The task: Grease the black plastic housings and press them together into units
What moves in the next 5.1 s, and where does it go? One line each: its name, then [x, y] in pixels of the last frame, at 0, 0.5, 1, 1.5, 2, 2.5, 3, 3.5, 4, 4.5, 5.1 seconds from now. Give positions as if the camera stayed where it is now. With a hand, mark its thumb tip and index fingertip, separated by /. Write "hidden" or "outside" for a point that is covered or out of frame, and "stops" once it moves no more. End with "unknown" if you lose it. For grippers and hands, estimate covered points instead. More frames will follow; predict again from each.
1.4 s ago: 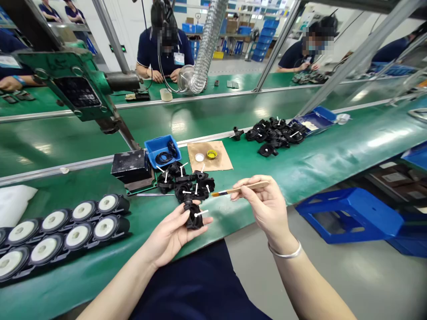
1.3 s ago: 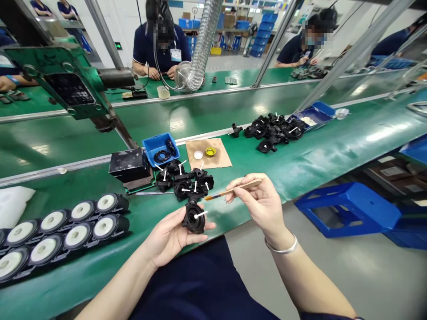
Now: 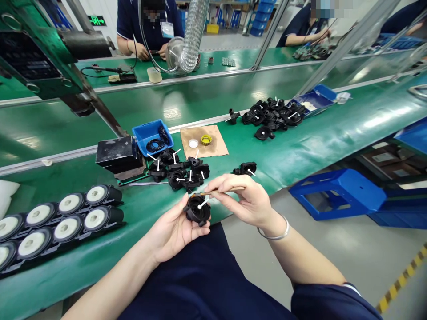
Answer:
wooden-handled grease brush: [219, 191] [225, 193] [229, 197] [233, 203] [234, 207] [228, 212] [221, 210] [223, 233] [272, 151] [256, 158] [243, 172]
black plastic housing with white shaft: [198, 209] [200, 209] [201, 211] [196, 210] [194, 213] [192, 216] [197, 212] [202, 234] [203, 208] [207, 182] [209, 162]
black plastic housing with white shaft: [247, 169] [247, 169] [247, 169] [247, 169] [247, 169] [247, 169] [247, 169] [247, 169] [247, 169] [247, 173] [234, 195]
left hand: [189, 195]/[206, 202] [193, 198]/[207, 202] [199, 206]/[205, 197] [199, 221]/[196, 195] [200, 232]/[196, 205] [198, 230]/[194, 214] [191, 210]/[201, 202] [201, 212]/[215, 242] [214, 221]/[206, 198] [223, 173]/[229, 165] [238, 192]/[238, 179]
right hand: [219, 198]/[219, 193] [223, 199]/[224, 192] [228, 200]/[233, 194] [230, 205]/[238, 202] [232, 211]/[242, 209] [232, 206]/[240, 205] [227, 223]/[224, 221] [230, 246]/[228, 251] [277, 155]/[271, 148] [255, 161]/[250, 155] [242, 181]/[236, 170]

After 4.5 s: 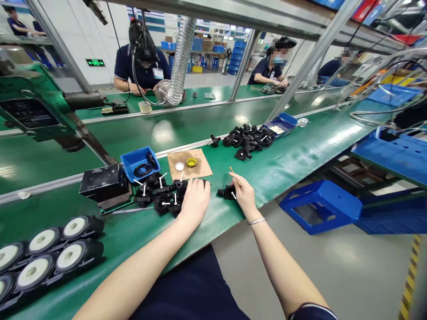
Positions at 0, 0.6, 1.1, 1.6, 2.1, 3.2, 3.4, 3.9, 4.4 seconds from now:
wooden-handled grease brush: [234, 177] [218, 192] [200, 157] [192, 156] [201, 157] [208, 161] [204, 164] [178, 198] [178, 201]
black plastic housing with white shaft: [191, 203] [193, 183] [193, 183] [193, 183] [193, 183] [193, 183] [193, 183] hidden hidden
black plastic housing with white shaft: [228, 192] [214, 215] [190, 237] [175, 240] [178, 237] [178, 227] [175, 225] [170, 230] [170, 230]
left hand: [206, 193]/[210, 185] [216, 211]/[217, 199] [184, 227]/[191, 213] [168, 224]/[181, 225] [169, 223]/[181, 221] [167, 219]/[178, 211] [163, 220]/[175, 212] [157, 218]/[175, 222] [159, 218]/[176, 223]
right hand: [233, 180]/[229, 175] [219, 201]/[212, 191] [201, 149]/[202, 151] [190, 151]/[191, 152] [204, 146]/[207, 146] [213, 154]/[218, 155] [211, 159]/[214, 158] [184, 199]/[181, 195] [180, 203]/[176, 201]

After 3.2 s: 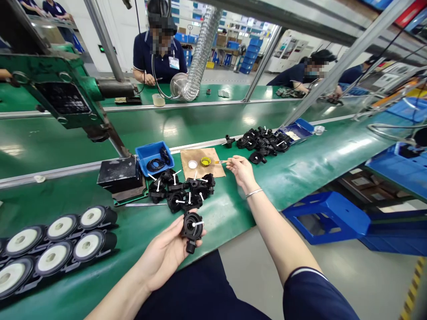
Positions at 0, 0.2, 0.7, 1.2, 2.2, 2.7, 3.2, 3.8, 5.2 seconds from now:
wooden-handled grease brush: [224, 162] [225, 166] [204, 200] [203, 203] [212, 217] [214, 221] [213, 221] [206, 240] [215, 169]
black plastic housing with white shaft: [193, 228] [189, 226] [184, 230] [184, 230] [186, 233] [182, 232] [179, 235] [184, 251] [167, 265]
left hand: [185, 220]/[194, 212] [181, 220]/[191, 213] [174, 218]/[192, 223] [176, 218]/[193, 224] [183, 232]/[185, 218] [187, 251]/[178, 217] [182, 250]/[177, 226] [181, 228]/[198, 249] [140, 291]/[158, 214]
right hand: [231, 156]/[235, 157] [233, 162]/[235, 161] [209, 202]/[206, 198] [204, 207]/[201, 204] [211, 223]/[209, 218] [214, 226]/[216, 221] [215, 220]/[218, 217] [210, 255]/[204, 256] [159, 255]/[147, 264]

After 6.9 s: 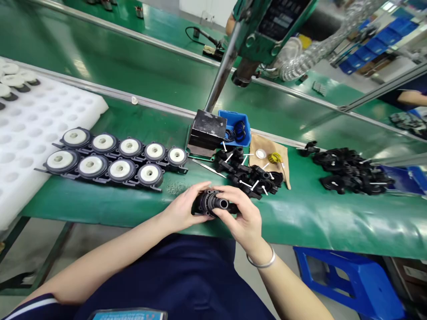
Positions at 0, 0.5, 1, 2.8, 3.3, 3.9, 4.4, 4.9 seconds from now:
black plastic housing with white shaft: [215, 204] [210, 203] [212, 203] [232, 104] [229, 101] [212, 193] [207, 200] [230, 181]
black pump body with white rotor: [202, 204] [198, 206] [199, 207] [222, 113] [221, 111] [202, 198] [201, 202] [208, 201]
left hand: [211, 218]/[210, 184] [211, 216]/[213, 188] [210, 215]/[215, 196] [235, 122]/[224, 99] [233, 123]/[225, 97] [216, 211]/[213, 178] [211, 216]/[208, 179] [211, 217]/[209, 182]

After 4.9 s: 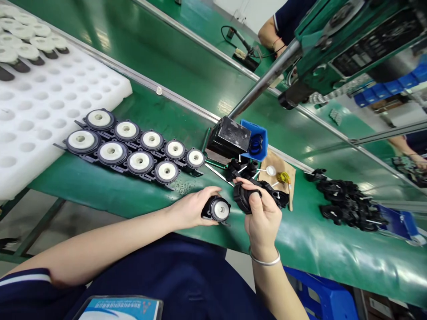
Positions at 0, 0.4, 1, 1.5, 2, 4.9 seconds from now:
black plastic housing with white shaft: [248, 196] [227, 208] [221, 209] [222, 209] [222, 208] [269, 115]
black pump body with white rotor: [218, 210] [211, 209] [209, 209] [210, 210] [210, 209] [258, 124]
left hand: [217, 226]/[222, 191] [217, 225]/[221, 192] [217, 225]/[220, 196] [217, 225]/[220, 197] [217, 225]/[220, 194] [269, 139]/[262, 111]
right hand: [252, 196]/[244, 190] [230, 210]/[227, 200] [218, 214]/[219, 202] [219, 213]/[225, 205] [218, 213]/[224, 204] unknown

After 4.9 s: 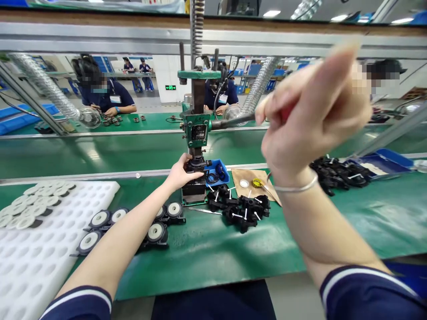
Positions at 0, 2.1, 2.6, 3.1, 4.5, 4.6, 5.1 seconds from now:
black plastic housing with white shaft: [197, 163] [195, 163] [197, 165] [197, 166] [221, 251] stops
black pump body with white rotor: [194, 170] [193, 170] [194, 172] [194, 172] [212, 254] stops
press lever with red grip: [252, 117] hidden hidden [250, 130] hidden hidden hidden
left hand: [204, 175]/[194, 162] [200, 176]/[194, 159] [201, 178]/[195, 162] [201, 177]/[196, 162] [223, 268]/[216, 231] stops

